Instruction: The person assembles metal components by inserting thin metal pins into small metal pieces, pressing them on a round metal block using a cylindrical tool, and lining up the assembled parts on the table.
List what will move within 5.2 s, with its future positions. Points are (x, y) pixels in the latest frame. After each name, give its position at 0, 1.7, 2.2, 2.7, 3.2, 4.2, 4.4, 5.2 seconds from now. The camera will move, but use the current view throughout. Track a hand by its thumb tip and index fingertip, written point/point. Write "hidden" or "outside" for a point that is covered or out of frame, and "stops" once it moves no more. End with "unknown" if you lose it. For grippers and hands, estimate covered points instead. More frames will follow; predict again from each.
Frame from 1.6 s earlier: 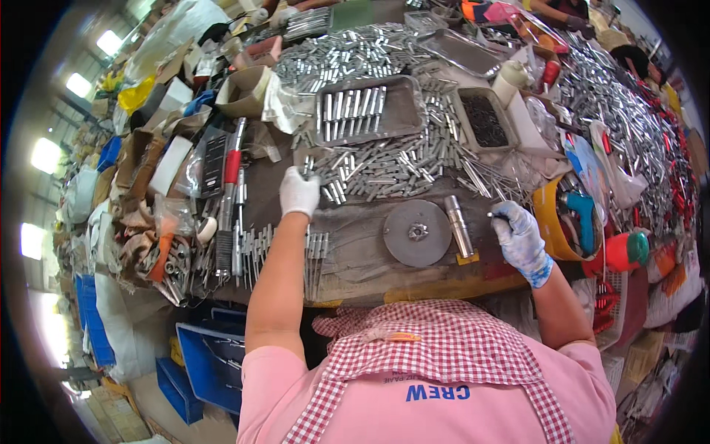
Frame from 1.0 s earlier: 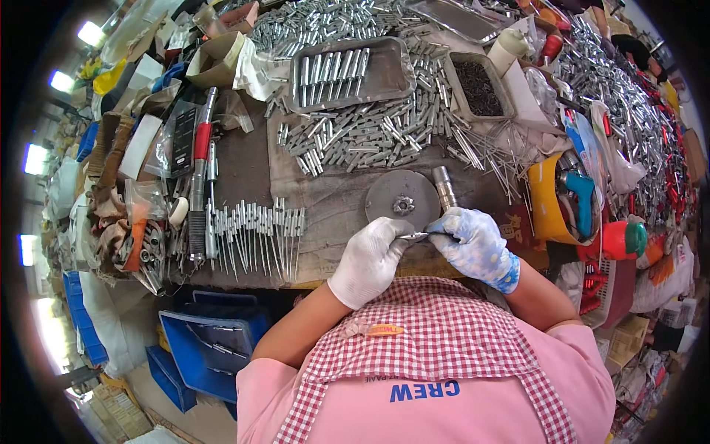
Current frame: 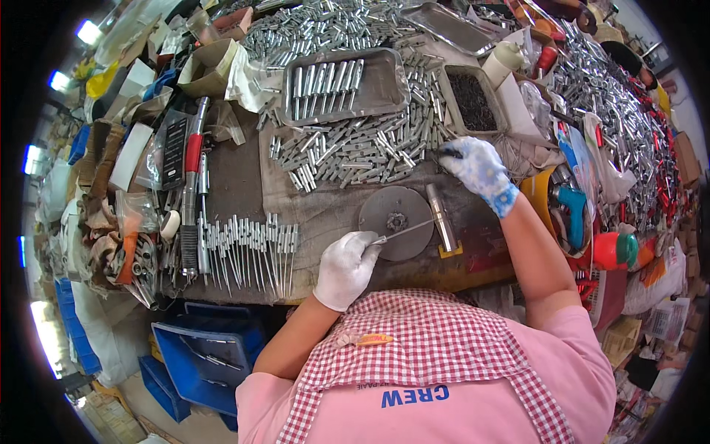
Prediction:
small metal cylinder piece: (378, 241) hidden hidden hidden (301, 237) stops
thin metal rod: (409, 229) hidden hidden hidden (304, 274) stops
thin metal rod: hidden hidden hidden hidden hidden (415, 253) (416, 253) (415, 234)
left hand: (377, 246)/(375, 239) (383, 254)/(385, 242) (381, 250)/(381, 242) (297, 240)/(306, 237) (285, 184)/(266, 171) (384, 258)/(381, 251) (382, 260)/(384, 247) (384, 246)/(385, 243)
right hand: (439, 161)/(443, 149) (393, 249)/(395, 243) (398, 267)/(395, 248) (487, 193)/(494, 184) (490, 160)/(496, 157) (412, 255)/(410, 246) (418, 256)/(414, 247) (437, 159)/(441, 159)

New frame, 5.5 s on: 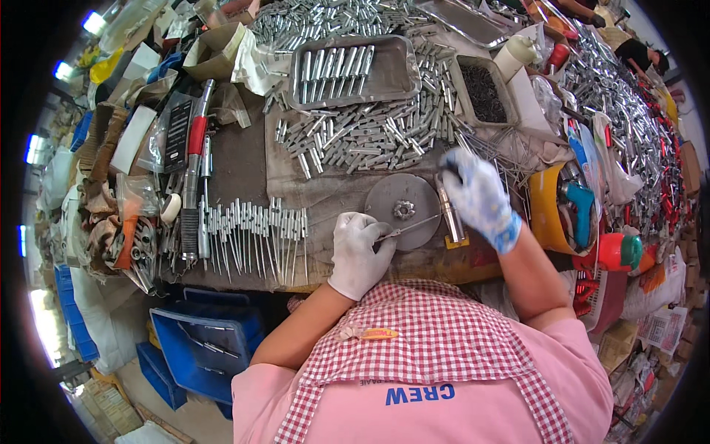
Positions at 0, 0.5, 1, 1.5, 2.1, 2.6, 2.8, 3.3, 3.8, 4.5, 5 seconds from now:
small metal cylinder piece: (392, 234) (387, 235) hidden hidden hidden (312, 218) stops
thin metal rod: (419, 223) (400, 234) hidden hidden (320, 263) stops
small metal cylinder piece: hidden hidden hidden hidden hidden hidden (333, 172) (405, 242) (408, 242) (391, 236) hidden
thin metal rod: hidden hidden hidden hidden hidden hidden (463, 205) (426, 239) (427, 240) (419, 227) (395, 234)
left hand: (387, 237)/(388, 231) (390, 239)/(389, 231) (390, 239)/(389, 233) (389, 237)/(388, 231) (313, 220)/(318, 223) (310, 163)/(292, 152) (320, 179)/(317, 170) (393, 241)/(400, 232) (402, 249)/(402, 239) (388, 239)/(385, 235) (387, 241)/(388, 230)
right hand: (446, 173)/(440, 160) (402, 239)/(399, 230) (404, 235)/(405, 220) (403, 257)/(405, 242) (490, 186)/(500, 183) (484, 207)/(489, 202) (460, 212)/(463, 202) (438, 238)/(434, 231) (432, 243)/(432, 239) (467, 177)/(469, 169) (401, 238)/(397, 228)

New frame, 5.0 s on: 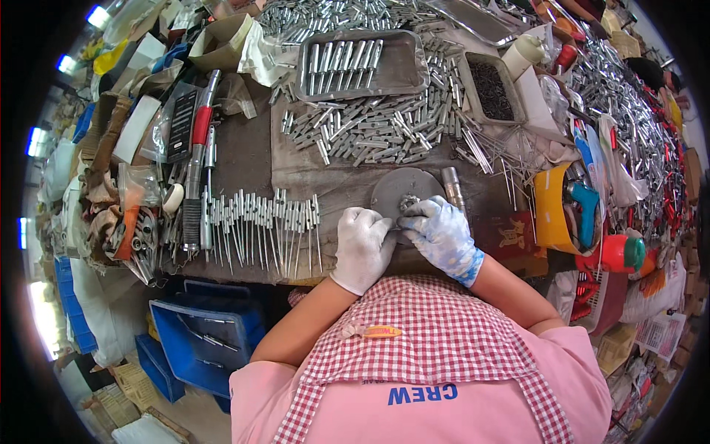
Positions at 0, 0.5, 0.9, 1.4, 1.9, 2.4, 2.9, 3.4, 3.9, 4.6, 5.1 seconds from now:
thin metal rod: (399, 229) hidden hidden hidden (321, 252) stops
small metal cylinder piece: hidden hidden hidden hidden hidden (400, 222) (408, 234) (396, 224) (393, 227) (401, 228) hidden
thin metal rod: hidden hidden hidden hidden (482, 190) (462, 202) (429, 233) (422, 221) (423, 221) (416, 224) hidden
left hand: (391, 235)/(392, 224) (389, 234)/(391, 226) (388, 229)/(393, 223) (326, 194)/(332, 189) (312, 151)/(297, 141) (393, 226)/(403, 215) (403, 240)/(409, 227) (390, 230)/(394, 219) (389, 232)/(389, 225) (394, 233)/(395, 226) (394, 236)/(398, 225)
right hand: (405, 232)/(401, 222) (405, 236)/(410, 221) (411, 244)/(411, 231) (483, 164)/(491, 160) (509, 197)/(506, 194) (483, 207)/(481, 196) (440, 238)/(437, 231) (442, 203)/(436, 193) (453, 142)/(453, 141) (421, 228)/(411, 216) (407, 234)/(411, 227)

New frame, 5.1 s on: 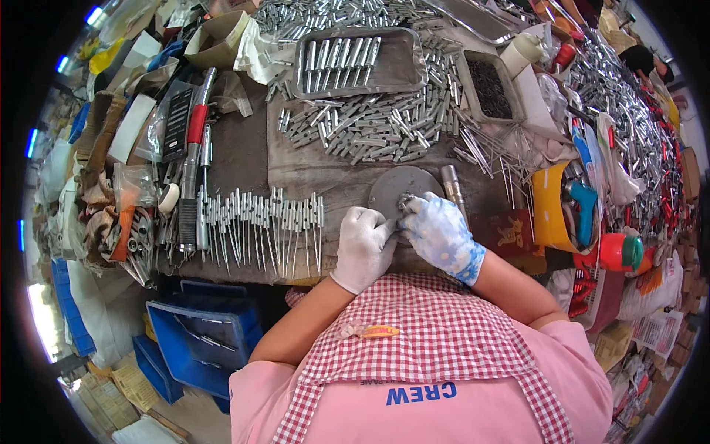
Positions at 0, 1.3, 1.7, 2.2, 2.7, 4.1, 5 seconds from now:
cylindrical steel tool: (453, 191) (477, 199) (434, 237) (479, 191) (464, 193) (482, 194) (482, 194)
thin metal rod: hidden (426, 222) (383, 237) (331, 253) (329, 247) stops
left hand: (393, 235)/(396, 223) (393, 230)/(394, 224) (392, 230)/(393, 223) (324, 215)/(335, 217) (197, 153)/(163, 149) (301, 126)/(294, 122) (319, 134)/(320, 129)
right hand: (406, 232)/(410, 226) (471, 219)/(489, 171) (441, 253)/(445, 209) (481, 207)/(487, 181) (474, 212)/(477, 186) (487, 172)/(494, 162) (480, 236)/(479, 234)

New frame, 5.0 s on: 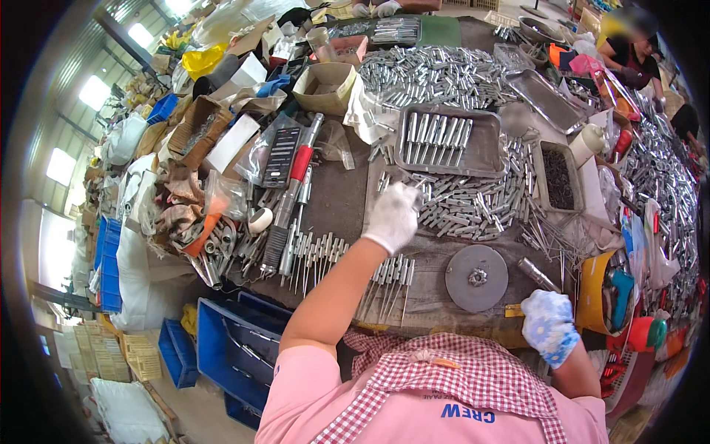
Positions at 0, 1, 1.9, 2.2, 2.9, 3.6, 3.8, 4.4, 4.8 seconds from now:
thin metal rod: (514, 306) (490, 306) (494, 297) (481, 297) hidden hidden hidden hidden (488, 293)
left hand: (412, 204)/(414, 199) (462, 309)/(470, 301) (461, 303)/(462, 298) (460, 301)/(462, 296) (462, 306)/(467, 296) (462, 306)/(464, 297) (463, 307)/(465, 297) (458, 300)/(460, 295) (461, 300)/(461, 295)
right hand: (530, 314)/(530, 312) (494, 309)/(492, 303) (515, 242)/(516, 237) (494, 298)/(491, 286) (479, 304)/(477, 298) (478, 305)/(479, 299) (477, 306)/(478, 300) (472, 302)/(477, 300) (532, 291)/(545, 255)

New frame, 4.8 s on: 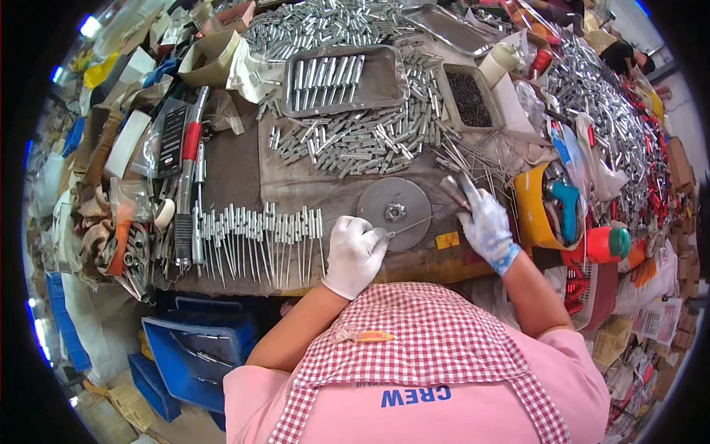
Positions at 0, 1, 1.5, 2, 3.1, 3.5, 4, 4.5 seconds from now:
cylindrical steel tool: (458, 196) (463, 211) (485, 201) (485, 201) (485, 201) (485, 201) (485, 201) hidden
small metal cylinder piece: (388, 235) (367, 234) (329, 225) stops
thin metal rod: (413, 225) (392, 239) (328, 258) stops
thin metal rod: hidden hidden hidden (433, 231) (417, 240) (420, 237) (416, 229) (413, 227)
left hand: (386, 238)/(384, 233) (357, 237)/(361, 232) (316, 188)/(311, 177) (330, 146)/(324, 131) (395, 250)/(389, 240) (391, 244)/(393, 235) (384, 242)/(384, 235) (382, 240)/(382, 234)
right hand: (465, 216)/(471, 175) (460, 231)/(465, 199) (481, 174)/(487, 173) (433, 235)/(433, 226) (429, 244)/(423, 235) (423, 241)/(419, 233) (441, 167)/(444, 162) (442, 185)/(439, 173)

